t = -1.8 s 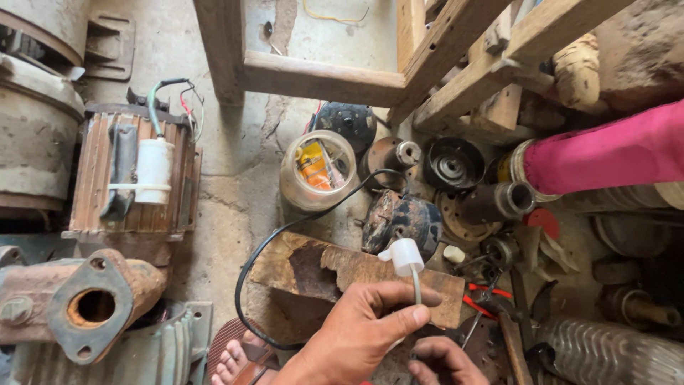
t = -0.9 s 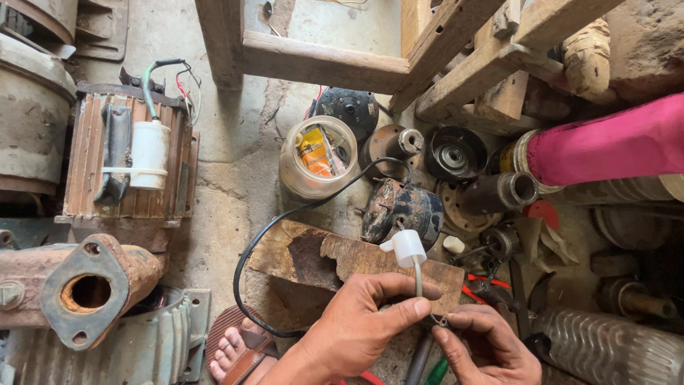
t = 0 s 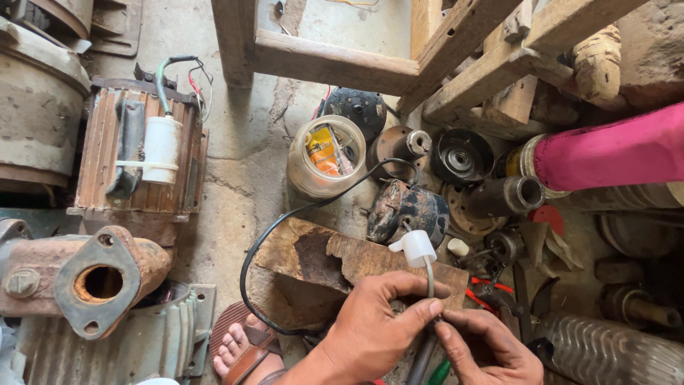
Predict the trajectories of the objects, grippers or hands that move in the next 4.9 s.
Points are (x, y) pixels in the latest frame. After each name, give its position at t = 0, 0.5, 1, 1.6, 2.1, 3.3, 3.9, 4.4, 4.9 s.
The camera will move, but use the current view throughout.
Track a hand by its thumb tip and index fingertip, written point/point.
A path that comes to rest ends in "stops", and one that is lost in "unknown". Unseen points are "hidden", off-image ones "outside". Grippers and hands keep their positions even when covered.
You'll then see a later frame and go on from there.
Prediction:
white capacitor with grey lead and plastic cap: (419, 251) (414, 250) (418, 251) (402, 239) (402, 244) (410, 246) (406, 242) (401, 236) (402, 235)
left hand: (437, 306)/(442, 296) (433, 302)/(441, 296) (423, 282)/(443, 291) (404, 275)/(409, 291) (415, 289)/(418, 299) (421, 289)/(425, 297) (413, 284)/(420, 286) (407, 273)/(413, 278) (412, 278)/(413, 282)
right hand: (444, 329)/(450, 315) (441, 316)/(453, 306) (441, 321)/(452, 301) (448, 314)/(464, 288) (433, 302)/(439, 291) (443, 296)/(441, 290) (442, 305)/(455, 286) (420, 300)/(436, 276) (428, 301)/(435, 284)

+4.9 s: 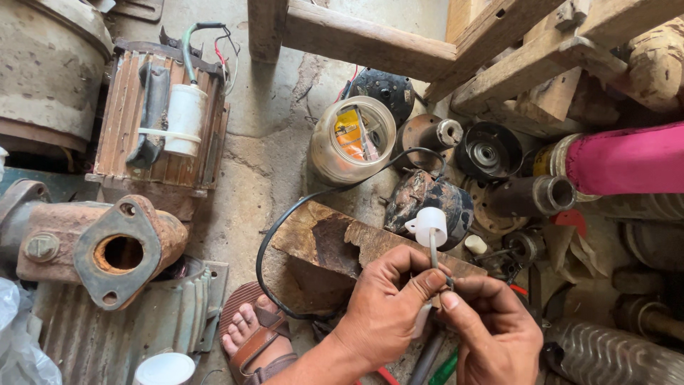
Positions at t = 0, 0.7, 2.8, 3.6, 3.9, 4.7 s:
white capacitor with grey lead and plastic cap: (431, 230) (431, 231) hidden outside outside outside
left hand: (442, 276)/(441, 279) (444, 270)/(438, 284) outside outside outside outside
right hand: (452, 300)/(460, 283) (459, 299)/(475, 285) outside outside outside outside

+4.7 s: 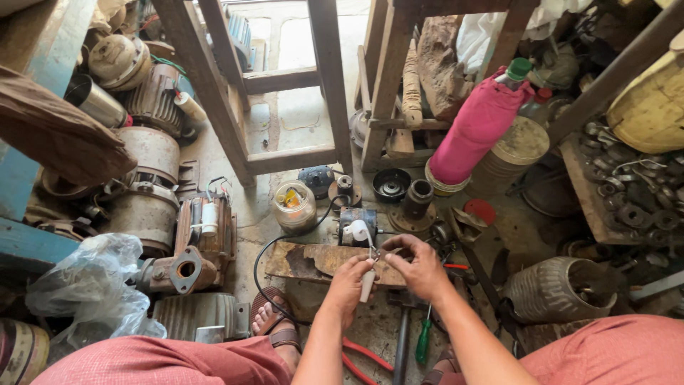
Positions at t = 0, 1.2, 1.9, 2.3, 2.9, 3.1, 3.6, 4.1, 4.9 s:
white capacitor with grey lead and plastic cap: (360, 232) (361, 224) (360, 224) (361, 223) (371, 226) (370, 226) (373, 226) (379, 226) (382, 223)
left hand: (370, 261)/(375, 259) (373, 252)/(378, 249) (372, 253)/(379, 249) (373, 246)/(377, 246) (374, 241)/(381, 247) (374, 240)/(382, 248) (376, 243)/(380, 251) (384, 244)/(389, 252) (382, 242)/(387, 247)
right hand: (384, 258)/(384, 249) (380, 259)/(389, 241) (382, 246)/(379, 234) (379, 248)/(388, 233) (382, 248)/(389, 233) (383, 249)/(387, 235) (385, 248)/(386, 238) (390, 249)/(391, 238) (395, 249)/(395, 234)

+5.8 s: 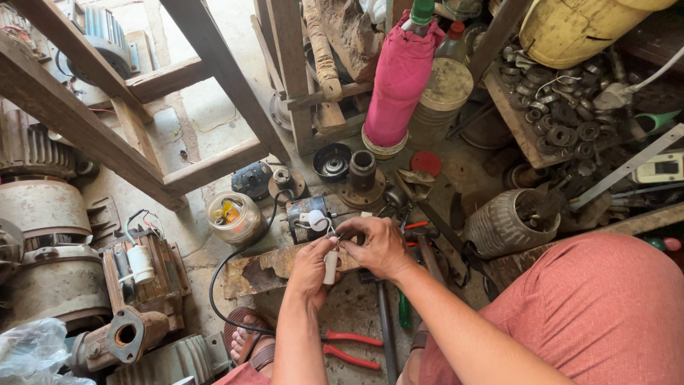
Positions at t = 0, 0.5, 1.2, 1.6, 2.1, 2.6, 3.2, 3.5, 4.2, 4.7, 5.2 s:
right hand: (340, 242)/(340, 230) (342, 225)/(334, 219) (342, 237)/(345, 232) (342, 239)/(342, 232) (343, 242)/(353, 226) (346, 251)/(340, 245) (344, 247)/(342, 244) (340, 246)/(342, 245) (349, 241)/(351, 241) (353, 238)/(354, 223) (343, 244)/(347, 238)

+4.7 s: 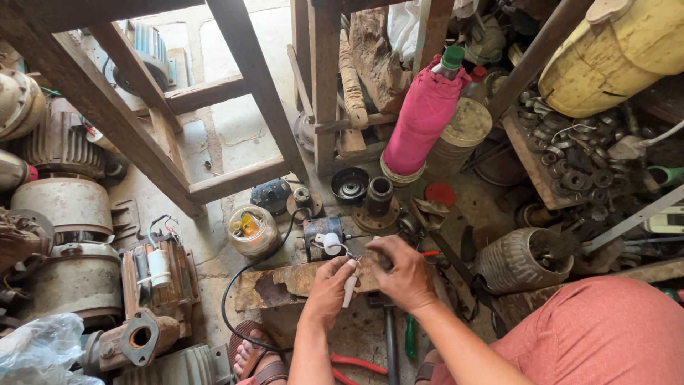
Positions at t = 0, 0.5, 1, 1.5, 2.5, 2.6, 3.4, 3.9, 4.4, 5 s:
white capacitor with grey lead and plastic cap: (331, 245) (333, 246) (329, 246) (332, 249) (329, 254) (328, 255) (328, 259) (326, 257) (325, 259) (328, 268)
left hand: (354, 259)/(359, 262) (355, 262)/(360, 262) (350, 265)/(355, 265) (353, 276)/(356, 274) (351, 279)/(357, 278) (351, 279)/(357, 278) (350, 283)/(354, 279) (348, 283)/(353, 280) (343, 286)/(348, 287) (348, 328)/(335, 318)
right hand: (373, 260)/(375, 245) (362, 265)/(367, 259) (359, 275)/(359, 261) (362, 269)/(361, 275) (355, 289)/(360, 279) (353, 287)/(357, 277) (357, 291)/(357, 282) (353, 284)/(357, 288) (350, 286)/(352, 287) (354, 294)/(355, 287)

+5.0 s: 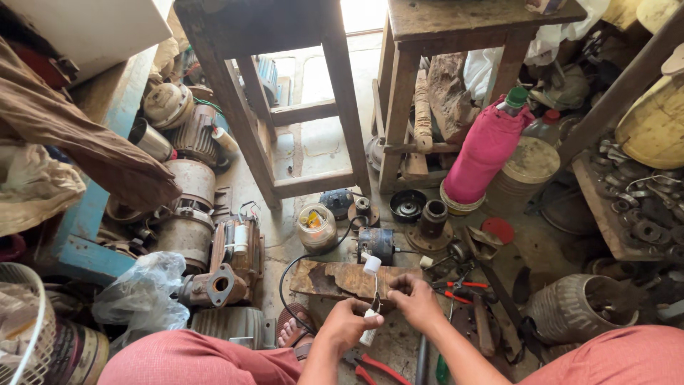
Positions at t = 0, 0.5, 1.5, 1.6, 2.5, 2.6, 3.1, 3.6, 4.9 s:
white capacitor with grey lead and plastic cap: (372, 266) (367, 271) (370, 274) (370, 274) (370, 269) (372, 267) (371, 264) (372, 265) (363, 285)
left hand: (381, 320)/(371, 312) (381, 329)/(375, 307) (378, 330)/(376, 324) (377, 329)/(375, 323) (371, 319)/(371, 308) (373, 317)/(371, 306) (374, 308)/(369, 296) (379, 306)/(378, 294) (361, 302)/(346, 296)
right hand: (391, 293)/(393, 289) (379, 307)/(390, 295) (377, 297)/(382, 290) (374, 301)/(379, 291) (374, 301)/(373, 299) (375, 299)/(374, 297) (378, 293)/(377, 291) (378, 294)/(378, 291) (375, 273)/(368, 273)

